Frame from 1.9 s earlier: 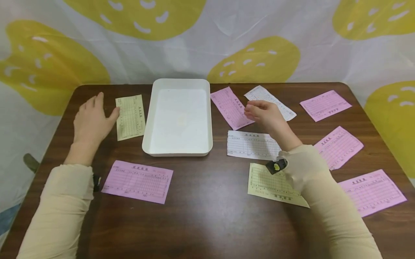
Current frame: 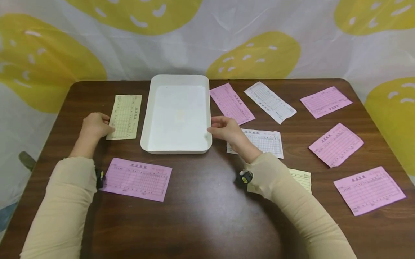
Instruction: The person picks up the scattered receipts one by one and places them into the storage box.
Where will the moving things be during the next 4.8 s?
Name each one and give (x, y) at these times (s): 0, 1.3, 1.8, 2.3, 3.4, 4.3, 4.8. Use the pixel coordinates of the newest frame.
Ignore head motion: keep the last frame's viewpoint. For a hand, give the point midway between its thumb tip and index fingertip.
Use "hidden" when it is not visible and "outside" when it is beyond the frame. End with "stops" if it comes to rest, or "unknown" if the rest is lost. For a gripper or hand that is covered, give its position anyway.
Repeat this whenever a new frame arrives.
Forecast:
yellow receipt: (125, 117) (117, 106) (118, 84) (151, 85) (177, 104) (189, 111) (189, 111)
left hand: (119, 125) (113, 112) (116, 99) (146, 98) (170, 109) (170, 110) (148, 114)

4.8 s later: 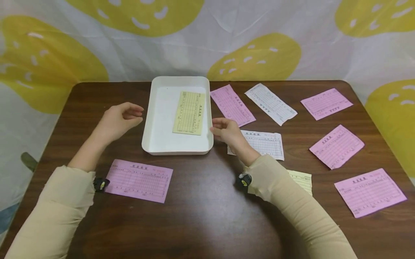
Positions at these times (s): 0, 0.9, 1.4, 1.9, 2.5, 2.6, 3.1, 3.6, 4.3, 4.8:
pink receipt: (139, 181) (139, 181) (139, 181) (142, 175) (143, 176) (145, 173) (154, 158) (163, 126) (164, 102) (170, 108)
left hand: (149, 115) (135, 147) (131, 159) (131, 156) (132, 155) (132, 154) (133, 148) (137, 127) (147, 111) (158, 112)

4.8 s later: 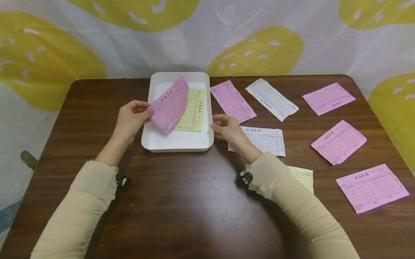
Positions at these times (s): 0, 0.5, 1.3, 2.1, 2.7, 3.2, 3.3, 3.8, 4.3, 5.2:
pink receipt: (169, 105) (173, 107) (177, 111) stops
left hand: (158, 109) (160, 110) (163, 113) (161, 113) (151, 110) (153, 114) stops
right hand: (213, 122) (214, 121) (214, 122) (213, 121) (214, 121) (214, 121) (213, 122) (213, 122) (213, 122) (246, 106)

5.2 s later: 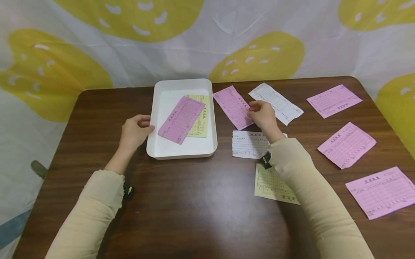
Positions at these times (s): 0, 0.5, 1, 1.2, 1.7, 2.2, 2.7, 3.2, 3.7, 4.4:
pink receipt: (233, 108) (233, 108) (235, 109) (236, 105) (238, 101) (239, 95) (217, 92) (195, 109) (185, 117) (183, 126)
right hand: (250, 110) (254, 113) (253, 116) (254, 116) (255, 115) (254, 108) (235, 108) (216, 119) (206, 125) (203, 128)

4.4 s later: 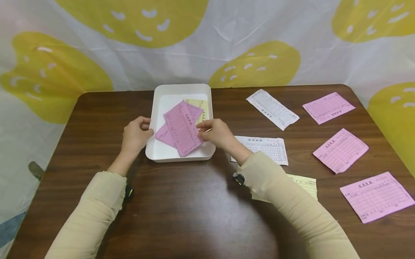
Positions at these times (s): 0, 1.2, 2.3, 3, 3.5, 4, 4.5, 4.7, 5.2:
white receipt: (264, 149) (264, 149) (264, 149) (259, 151) (256, 144) (256, 142) (254, 139) (254, 129) (252, 106)
right hand: (202, 131) (248, 120) (272, 131) (274, 140) (275, 140) (275, 141) (275, 137) (274, 133) (272, 119)

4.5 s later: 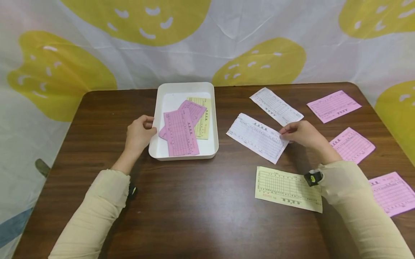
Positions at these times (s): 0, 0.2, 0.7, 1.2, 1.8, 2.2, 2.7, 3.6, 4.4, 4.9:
white receipt: (257, 137) (257, 128) (256, 104) (229, 105) (203, 114) (193, 121) (188, 126) (186, 130) stops
right hand: (278, 135) (278, 131) (276, 118) (252, 117) (225, 123) (214, 127) (209, 130) (207, 132) (245, 136) (265, 147)

